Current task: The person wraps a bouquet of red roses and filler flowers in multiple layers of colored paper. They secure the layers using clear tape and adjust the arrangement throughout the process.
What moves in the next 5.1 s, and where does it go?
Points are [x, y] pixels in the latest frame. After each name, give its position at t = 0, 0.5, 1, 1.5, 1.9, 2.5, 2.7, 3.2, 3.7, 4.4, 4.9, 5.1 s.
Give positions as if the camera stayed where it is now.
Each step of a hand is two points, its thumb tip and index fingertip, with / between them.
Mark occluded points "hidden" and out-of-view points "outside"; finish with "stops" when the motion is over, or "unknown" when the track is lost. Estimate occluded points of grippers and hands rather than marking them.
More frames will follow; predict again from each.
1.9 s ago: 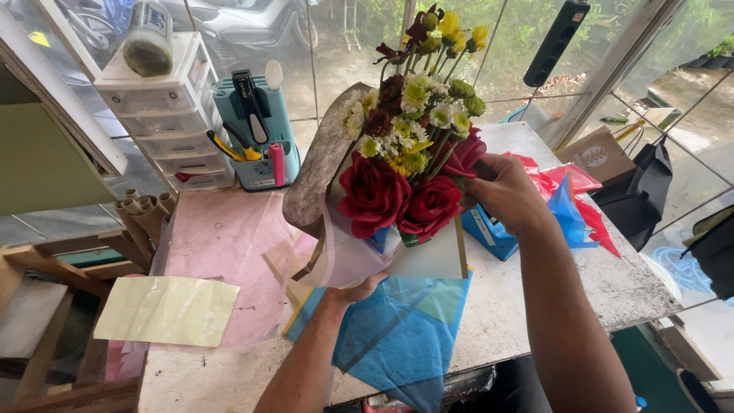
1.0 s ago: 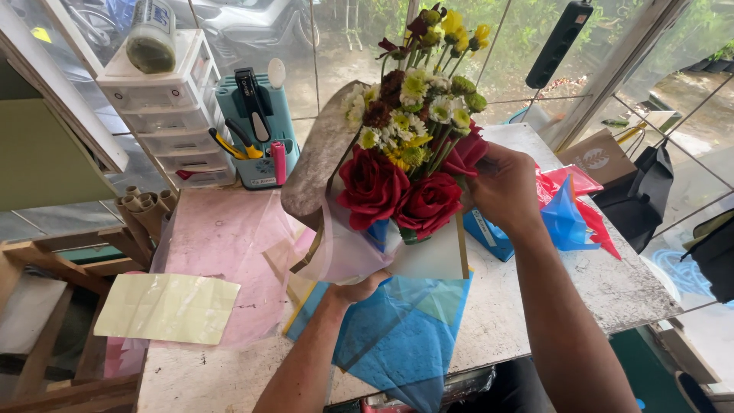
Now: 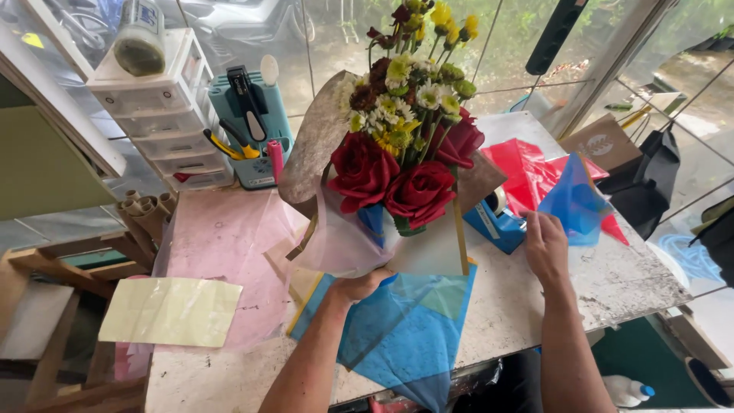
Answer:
wrapped bouquet of red roses and filler flowers: [388, 174] [387, 176] [395, 177] [398, 175] [400, 164] [396, 154] [406, 147] [414, 158] [416, 163] [413, 157] [396, 265] [395, 266]
left hand: [398, 265]/[404, 256] [395, 263]/[401, 244] [397, 268]/[401, 263] [397, 267]/[400, 260] [394, 259]/[399, 250] [396, 262]/[400, 257] [394, 262]/[400, 257] [398, 262]/[399, 255] [397, 262]/[399, 254] [409, 267]/[413, 263] [425, 330]/[431, 333] [426, 336]/[425, 329]
right hand: [537, 215]/[524, 216] [531, 210]/[536, 219] [534, 235]/[525, 239] [526, 243]/[525, 244] [405, 315]/[416, 291] [357, 236]/[344, 219] [362, 203]/[364, 195] [354, 191]/[353, 192] [351, 172]/[362, 162] [404, 305]/[394, 252] [383, 334]/[392, 278] [391, 341]/[398, 285]

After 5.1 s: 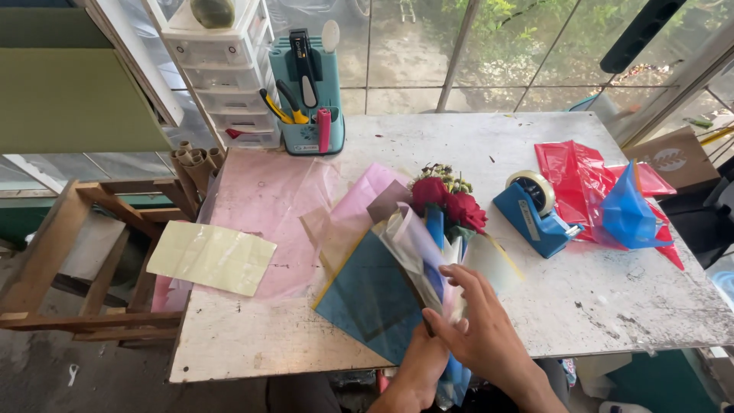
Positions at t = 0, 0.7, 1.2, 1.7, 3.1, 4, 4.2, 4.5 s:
left hand: [458, 320]/[457, 314] [441, 309]/[417, 287] [374, 217]/[369, 205] [375, 237]/[368, 231] [356, 245]/[355, 236] stops
right hand: [427, 318]/[441, 264] [449, 357]/[468, 309] [397, 232]/[384, 216] [387, 222]/[383, 219] [391, 236]/[388, 229] [383, 229]/[382, 218] [379, 216]/[382, 215] [379, 216]/[381, 216]

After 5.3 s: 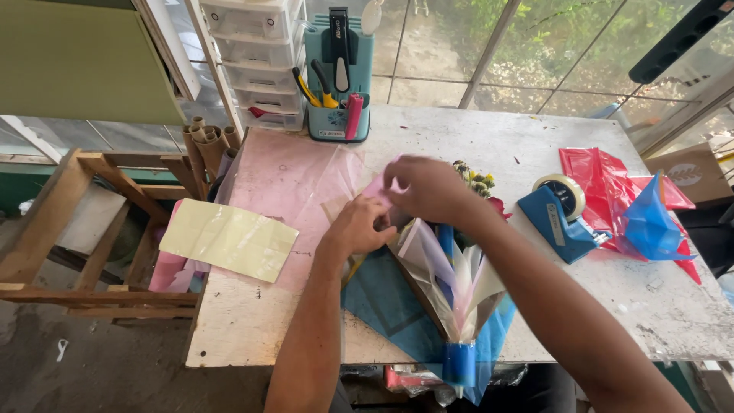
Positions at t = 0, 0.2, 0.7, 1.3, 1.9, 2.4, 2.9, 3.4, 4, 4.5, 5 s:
pale yellow-green paper sheet: [229, 240] [229, 240] [229, 240] [229, 240] [229, 240] [229, 240] [229, 240] [231, 240] [309, 343] outside [418, 384]
left hand: [393, 232]/[383, 226] [406, 217]/[390, 220] [418, 235]/[407, 231] [408, 226]/[398, 221] [370, 185]/[361, 175] [373, 190]/[360, 178] [344, 169]/[338, 163] [290, 274]/[249, 246] [300, 377]/[298, 352] outside/[382, 397] [379, 363]/[395, 369]
right hand: [395, 198]/[395, 185] [474, 196]/[482, 173] [490, 260]/[493, 238] [510, 245]/[514, 226] [495, 294]/[500, 280] [491, 293]/[497, 280] [489, 296]/[497, 283] [494, 298]/[502, 284] [483, 362]/[502, 329] outside/[424, 406] [484, 393]/[484, 388]

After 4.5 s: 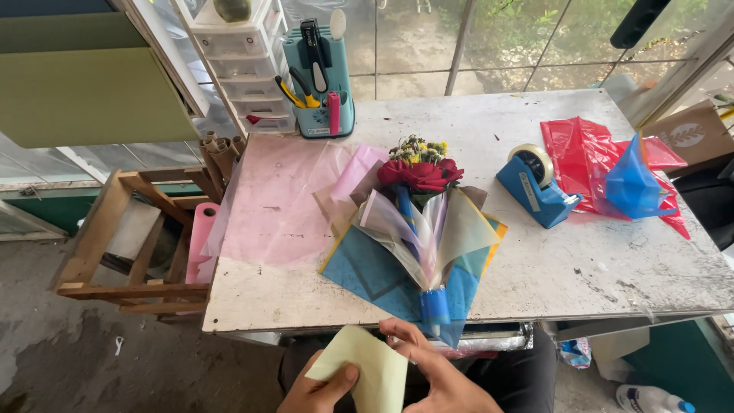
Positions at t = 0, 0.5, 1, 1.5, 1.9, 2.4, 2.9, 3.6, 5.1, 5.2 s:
pale yellow-green paper sheet: [365, 367] [401, 342] [413, 323] [417, 332] [428, 349] [427, 350] [429, 336] [424, 324] [440, 295] [466, 308]
left hand: [350, 367]/[360, 348] [347, 313]/[364, 319] [344, 314]/[360, 308] [347, 323]/[353, 312] [353, 333]/[354, 320] [343, 350]/[351, 348] [356, 332]/[360, 326] [345, 318]/[357, 309] [377, 316]/[369, 307] [396, 325]/[386, 315]
right hand: outside/[385, 346] [450, 340]/[453, 337] [488, 327]/[483, 323] [503, 318]/[491, 305] [521, 335]/[504, 330] [513, 341]/[503, 340] [500, 335]/[495, 314] [499, 323]/[495, 319] [518, 328]/[486, 292] [469, 333]/[455, 304]

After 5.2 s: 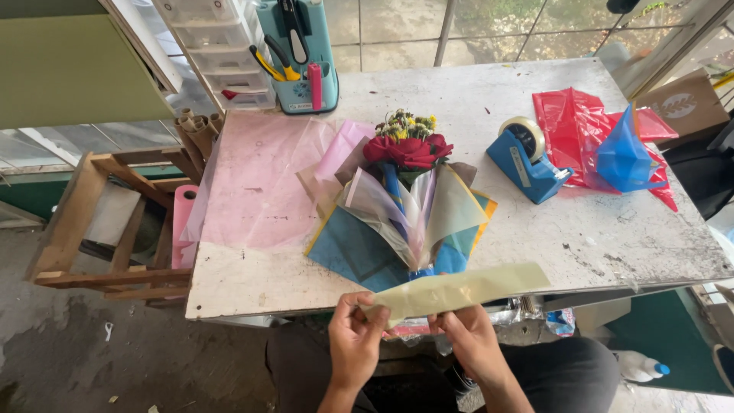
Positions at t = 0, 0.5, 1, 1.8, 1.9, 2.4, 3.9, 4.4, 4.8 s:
pale yellow-green paper sheet: [453, 291] [447, 297] [450, 306] [428, 328] [426, 317] [423, 309] [385, 312] [403, 309] [417, 317]
left hand: [383, 311]/[373, 301] [400, 332]/[383, 296] [389, 325]/[386, 311] [427, 371]/[384, 289] [428, 362]/[385, 295] [397, 322]/[381, 289] unknown
right hand: [456, 316]/[442, 287] [465, 306]/[456, 296] [474, 303]/[475, 281] [445, 346]/[445, 321] [432, 363]/[429, 351] [474, 278]/[453, 267] [420, 325]/[427, 306] [427, 300]/[438, 262] [425, 304]/[420, 296]

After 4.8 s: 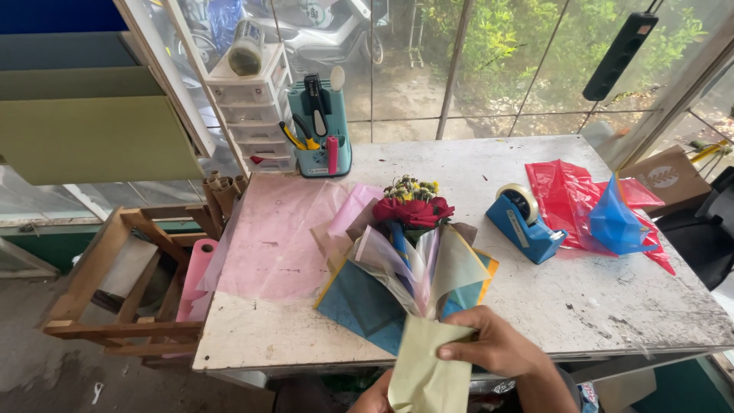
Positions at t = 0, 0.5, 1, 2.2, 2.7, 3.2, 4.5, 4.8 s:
pale yellow-green paper sheet: [430, 367] [417, 394] [422, 378] [443, 380] [440, 356] [437, 351] [514, 318] [510, 324]
right hand: [439, 354]/[433, 346] [454, 377]/[426, 371] [464, 370]/[424, 360] [464, 388]/[453, 380] [456, 367]/[463, 346] [440, 374]/[441, 359] [494, 335]/[487, 324] [490, 341]/[493, 327]

